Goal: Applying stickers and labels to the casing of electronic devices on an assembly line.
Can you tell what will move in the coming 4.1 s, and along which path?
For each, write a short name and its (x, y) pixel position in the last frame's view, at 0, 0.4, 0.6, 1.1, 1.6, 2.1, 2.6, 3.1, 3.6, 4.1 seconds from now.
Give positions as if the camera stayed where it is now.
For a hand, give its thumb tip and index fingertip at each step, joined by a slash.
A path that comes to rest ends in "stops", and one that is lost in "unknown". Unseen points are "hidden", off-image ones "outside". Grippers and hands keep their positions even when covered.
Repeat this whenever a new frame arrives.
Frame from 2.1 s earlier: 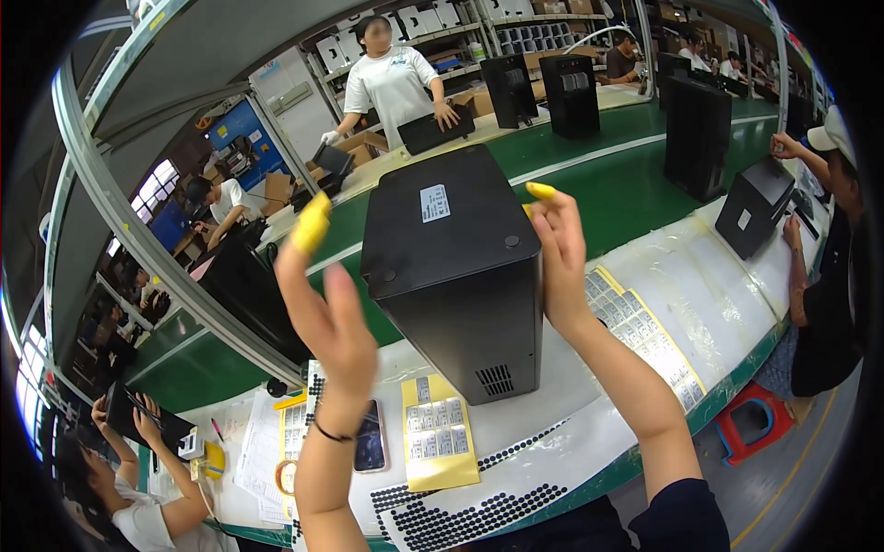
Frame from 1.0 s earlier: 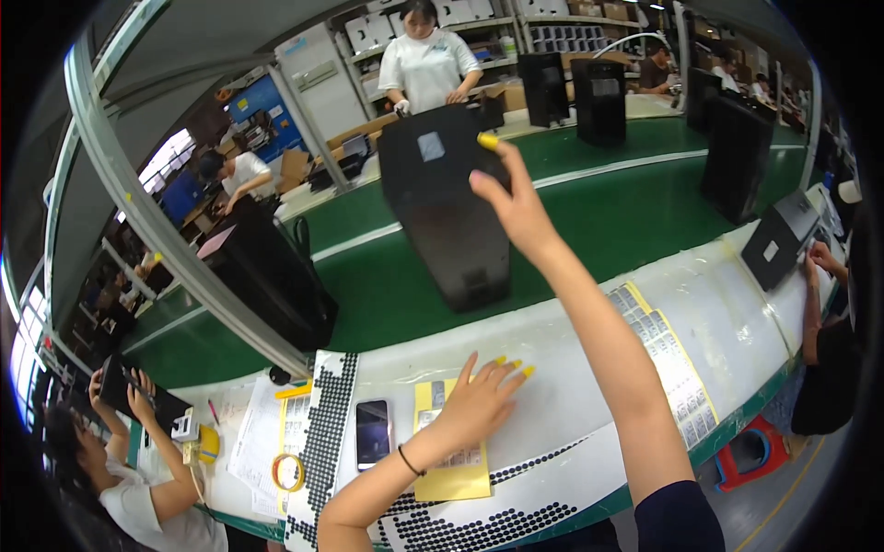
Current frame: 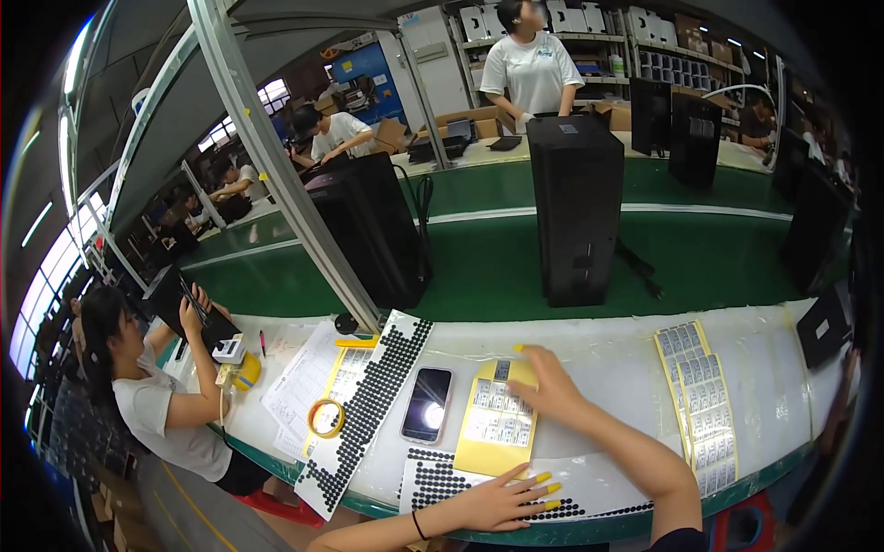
yellow sheet of silver labels: (499, 418) (501, 420) (503, 419) (522, 408) (527, 408) (530, 416) (530, 418) (528, 422) stops
silver product label: (503, 370) (503, 370) (503, 370) (523, 365) (542, 361) stops
left hand: (529, 524)/(546, 504) (530, 512)/(538, 487) (532, 507)/(536, 482) (528, 357)/(507, 329) (528, 361)/(522, 341) (537, 367)/(528, 345) (539, 372)/(541, 362) (536, 371)/(534, 380) (536, 372)/(538, 380) (525, 360)/(537, 371)
right hand: (511, 388)/(521, 353) (509, 402)/(517, 371) (516, 400)/(518, 371) (550, 379)/(557, 350) (561, 352)/(569, 335) (550, 361)/(553, 351) (550, 362)/(554, 355) (551, 370)/(546, 363) stops

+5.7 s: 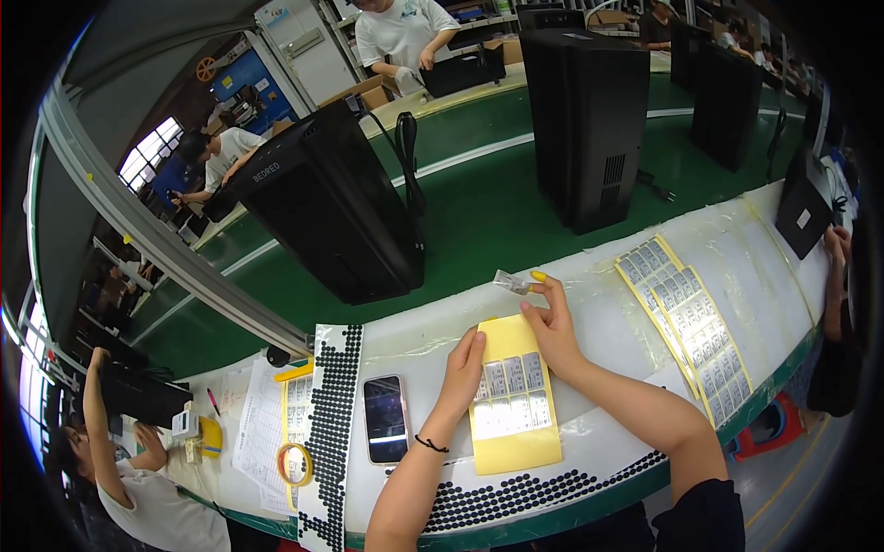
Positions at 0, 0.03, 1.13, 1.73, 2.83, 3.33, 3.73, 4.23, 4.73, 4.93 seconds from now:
black tower-shaped appliance: (331, 203) (331, 203) (331, 203) (331, 203) (415, 210) (492, 310) (472, 252) (561, 431) (500, 447) (501, 446)
yellow sheet of silver labels: (512, 395) (512, 395) (595, 290) (659, 312) stops
silver product label: (511, 282) (514, 280) (653, 191) (712, 235) hidden (551, 217) (538, 170) (506, 85) (678, 481) outside
left hand: (480, 335)/(489, 328) (480, 335)/(489, 328) (475, 334)/(467, 316) (358, 210)/(336, 218) (271, 255)/(293, 213) (357, 333)/(392, 318) (467, 395)/(428, 351) (453, 483)/(357, 399) outside/(256, 512) outside/(325, 480)
right hand: (523, 307)/(533, 282) (523, 307)/(534, 281) (639, 234)/(678, 200) (714, 253)/(740, 236) (547, 151)/(506, 184) (584, 226)/(563, 228) (616, 138)/(579, 125) (592, 116)/(559, 95) unknown

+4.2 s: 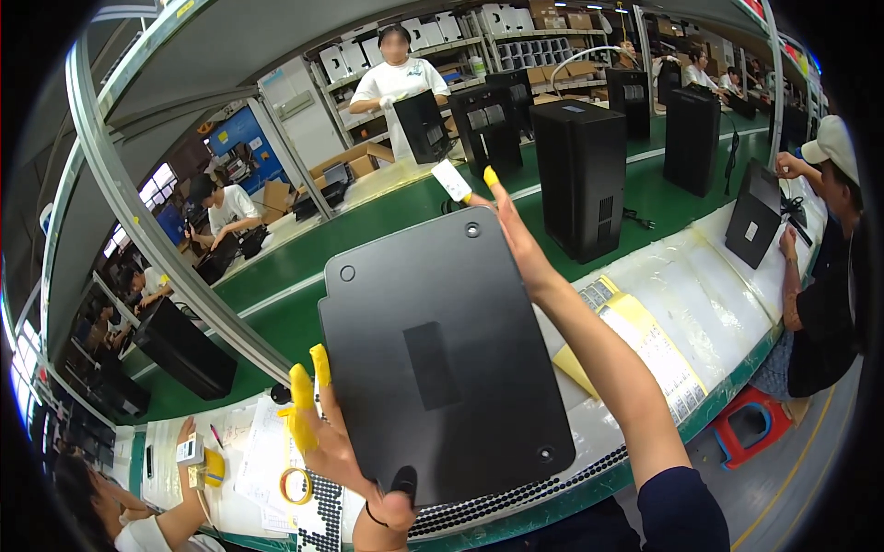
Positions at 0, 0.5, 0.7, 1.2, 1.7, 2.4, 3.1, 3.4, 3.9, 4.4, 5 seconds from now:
black tower-shaped appliance: (442, 359) (453, 385) (461, 398) (464, 403) (462, 399) (457, 402) (458, 397) (463, 398) (440, 315) (433, 304) (427, 290)
silver product label: (450, 179) (500, 349) (462, 433) (467, 450) (459, 446) (455, 446) (452, 432) (469, 428) (412, 299) (394, 225) (398, 222)
left hand: (418, 449)/(353, 393) (414, 526)/(286, 455) (434, 526)/(332, 441) (446, 538)/(377, 495) (458, 537)/(355, 453) (434, 530)/(356, 508) (438, 531)/(362, 479) outside/(370, 468) (374, 397)/(330, 342) (350, 273)/(337, 249) (479, 503)/(478, 486)
right hand: (506, 198)/(493, 179) (485, 303)/(455, 167) (438, 421)/(385, 375) (444, 443)/(397, 410) (436, 440)/(383, 406) (434, 436)/(378, 408) (432, 464)/(393, 445) (406, 349)/(336, 296) (554, 276)/(550, 264) (505, 483)/(497, 476) (500, 493)/(495, 487)

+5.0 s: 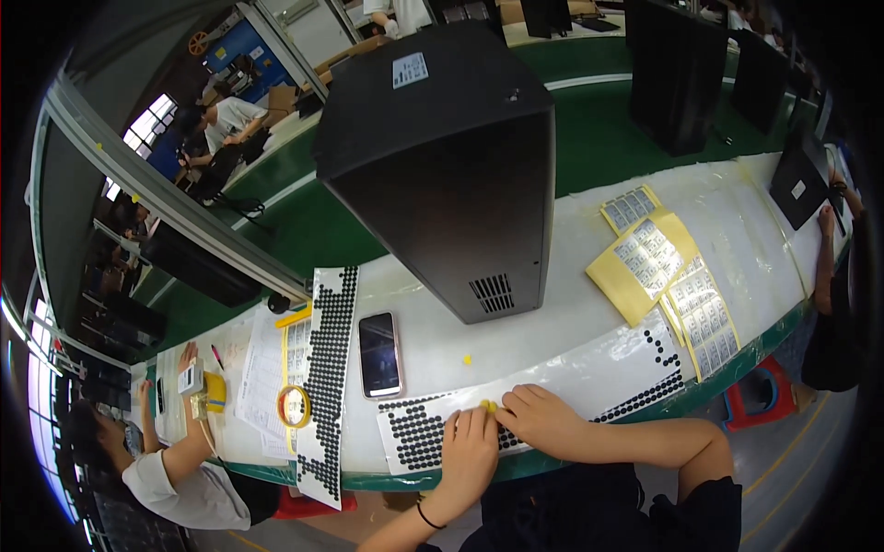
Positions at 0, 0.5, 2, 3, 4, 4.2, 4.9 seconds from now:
black tower-shaped appliance: (449, 172) (449, 172) (449, 172) (449, 172) (438, 167) (438, 166) (491, 324)
silver product label: (409, 69) (409, 69) (409, 69) (409, 69) (407, 76) (414, 88) (506, 392)
round black foot pad: hidden hidden (505, 105) (503, 113) (507, 112) (556, 211) (617, 482)
round black foot pad: hidden hidden (425, 348) (343, 162) (348, 159) hidden hidden
round black foot pad: hidden hidden (520, 64) (517, 48) (549, 82) (591, 127) (619, 161)
left hand: (492, 433)/(492, 413) (490, 425)/(491, 419) (420, 354)/(408, 350) (324, 160)/(318, 154) (383, 217)/(333, 162) (394, 247)/(344, 200) (462, 508)/(457, 483)
right hand: (515, 425)/(511, 417) (520, 408)/(507, 397) (518, 84)/(530, 60) (522, 62)/(530, 40) (541, 96)/(560, 77) (579, 131)/(612, 116) (662, 175)/(690, 151)

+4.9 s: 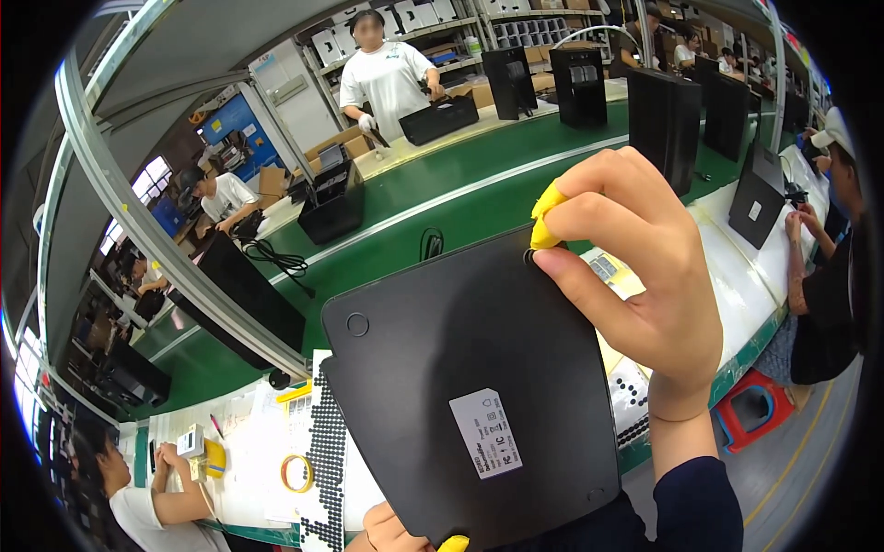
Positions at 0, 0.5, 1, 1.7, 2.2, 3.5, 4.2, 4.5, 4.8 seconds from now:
black tower-shaped appliance: (472, 386) (465, 391) (469, 411) (468, 413) (473, 415) (460, 397) (451, 365) (416, 298) (426, 264)
silver product label: (486, 433) (474, 437) (484, 459) (479, 456) (481, 465) (474, 447) (448, 391) (390, 278) (389, 189)
round black foot pad: (595, 497) (587, 496) (593, 511) (586, 516) (591, 515) (585, 503) (574, 470) (515, 358) (446, 208)
round black foot pad: hidden hidden hidden outside outside (453, 545) (432, 514) (370, 424) (343, 251)
round black foot pad: (530, 257) (508, 265) hidden hidden hidden (518, 273) (483, 227) (422, 162) hidden
round black foot pad: hidden hidden hidden (339, 376) (352, 368) (346, 348) (333, 290) hidden hidden
left hand: (460, 534)/(453, 513) (451, 533)/(450, 513) outside/(434, 537) (344, 390)/(282, 362) (342, 380)/(284, 341) (344, 352)/(301, 290) (333, 295)/(310, 236) (306, 219)/(304, 203) (375, 332)/(353, 312)
right hand: (562, 258)/(575, 240) (553, 315)/(552, 280) (531, 303)/(482, 216) (528, 288)/(489, 215) (529, 301)/(500, 226) (525, 281)/(488, 212) (517, 218)/(500, 173) (556, 345)/(524, 257) (444, 255)/(464, 175)

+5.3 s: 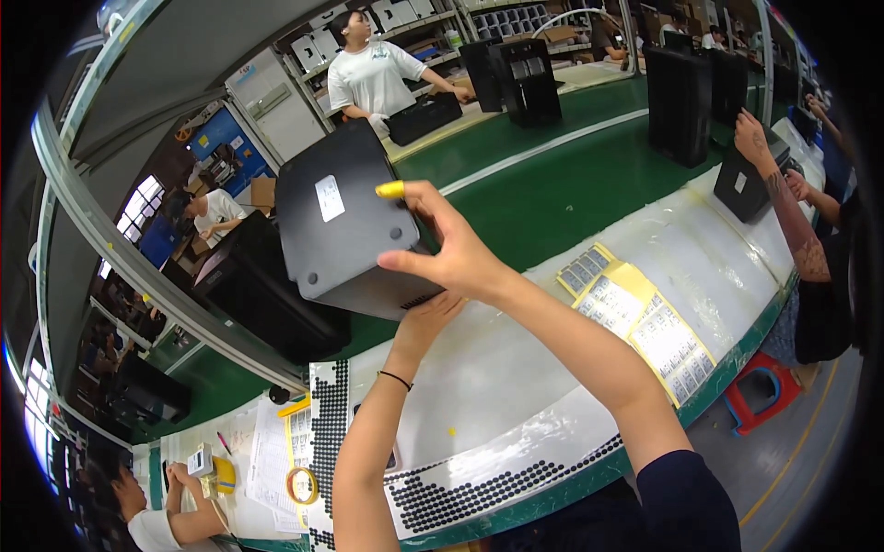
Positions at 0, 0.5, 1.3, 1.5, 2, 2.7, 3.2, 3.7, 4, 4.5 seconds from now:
black tower-shaped appliance: (362, 228) (385, 204) (405, 261) (436, 299) (476, 324) (479, 267) (430, 183) (439, 185) (449, 180) (449, 180)
silver product label: (329, 197) (355, 147) (390, 261) (434, 311) (496, 399) (480, 281) (405, 131) (406, 120) (420, 110) (420, 110)
round black foot pad: (395, 233) hidden hidden hidden (543, 336) hidden hidden hidden hidden hidden
round black foot pad: (312, 277) (338, 302) (398, 356) (406, 364) (430, 386) hidden hidden hidden hidden hidden
round black foot pad: hidden hidden (416, 169) (429, 169) (468, 169) (506, 171) hidden hidden hidden hidden
round black foot pad: hidden hidden (332, 215) (357, 257) (377, 238) (399, 218) hidden hidden hidden hidden
left hand: (446, 316)/(464, 297) (504, 350)/(522, 327) (377, 268)/(329, 242) (409, 311)/(342, 277) (474, 412)/(389, 375) (447, 266)/(375, 228) (376, 147)/(357, 138) (377, 133)/(383, 134) (348, 138)/(345, 142) (555, 485)/(559, 450)
right hand: (382, 267)/(385, 196) (386, 173)/(394, 141) (508, 230)/(506, 191) (492, 186)/(489, 185) (423, 210)/(446, 213) (488, 164)/(490, 163) (530, 200)/(526, 197) (611, 279)/(620, 255) (602, 329)/(619, 268) (630, 274)/(633, 260)

